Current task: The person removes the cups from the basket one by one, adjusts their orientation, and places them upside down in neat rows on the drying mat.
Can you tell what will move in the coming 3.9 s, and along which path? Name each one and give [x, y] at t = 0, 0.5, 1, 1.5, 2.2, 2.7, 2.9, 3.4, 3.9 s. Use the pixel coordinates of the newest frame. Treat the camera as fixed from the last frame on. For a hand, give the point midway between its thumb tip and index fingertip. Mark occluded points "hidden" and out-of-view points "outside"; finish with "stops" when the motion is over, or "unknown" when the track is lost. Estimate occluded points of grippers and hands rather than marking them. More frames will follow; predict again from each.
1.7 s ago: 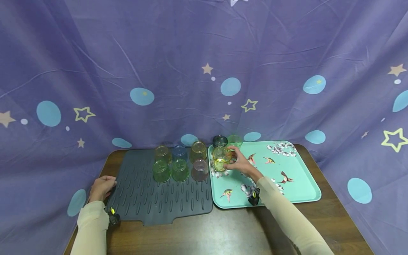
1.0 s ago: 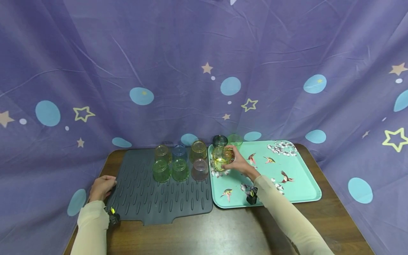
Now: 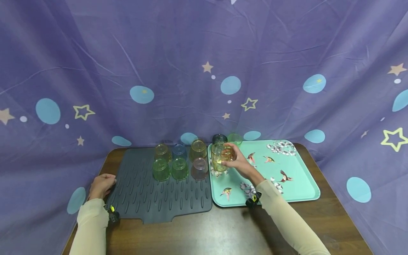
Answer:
yellow glass cup: [221, 156] [207, 155] [180, 164] [165, 175] [163, 178] [164, 181] [163, 181] [161, 183] [161, 185]
right hand: [218, 153] [201, 151] [175, 162] [157, 173] [149, 187] [149, 193] stops

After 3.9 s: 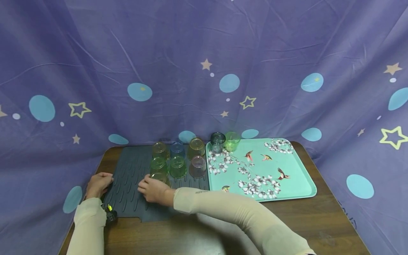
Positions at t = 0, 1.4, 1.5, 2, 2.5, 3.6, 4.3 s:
right hand: [146, 194] [155, 176] [159, 168] [193, 136] [224, 125] [232, 137] [230, 140]

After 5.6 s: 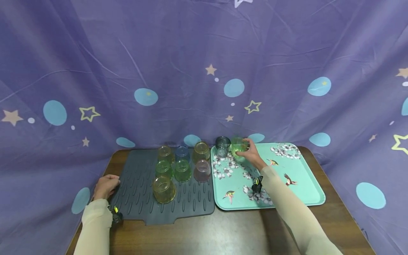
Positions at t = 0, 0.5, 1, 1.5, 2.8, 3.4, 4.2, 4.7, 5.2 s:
light green glass cup: [239, 148] [243, 153] [237, 151] [225, 160] [190, 182] [187, 186] stops
right hand: [235, 146] [238, 149] [231, 150] [215, 160] [186, 181] [184, 188] [181, 189] [178, 189] [177, 190]

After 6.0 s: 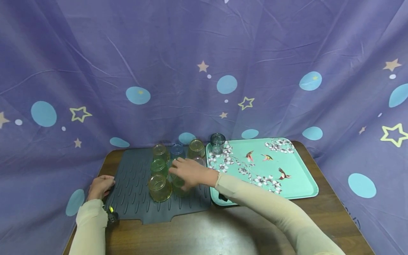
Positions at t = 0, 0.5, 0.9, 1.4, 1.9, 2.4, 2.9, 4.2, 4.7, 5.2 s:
dark gray glass cup: [217, 143] [217, 143] [217, 143] [217, 143] [217, 143] [217, 143] [217, 143] [224, 153] [220, 158] [212, 172]
right hand: [171, 181] [189, 145] [211, 132] [218, 137] [216, 141] [215, 142] [214, 142] [220, 150] [214, 157] [205, 174]

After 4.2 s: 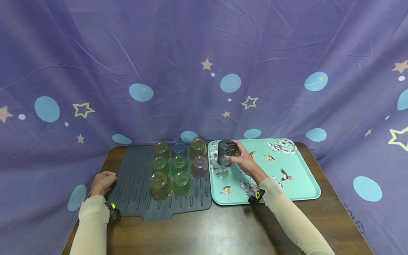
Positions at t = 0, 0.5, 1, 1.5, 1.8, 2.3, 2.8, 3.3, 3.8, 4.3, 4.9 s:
dark gray glass cup: [226, 152] [222, 157] [213, 171] [203, 178] [201, 180] stops
right hand: [222, 150] [216, 156] [206, 173] [199, 181] [199, 184] [197, 186] [196, 184] [194, 186] [193, 183] stops

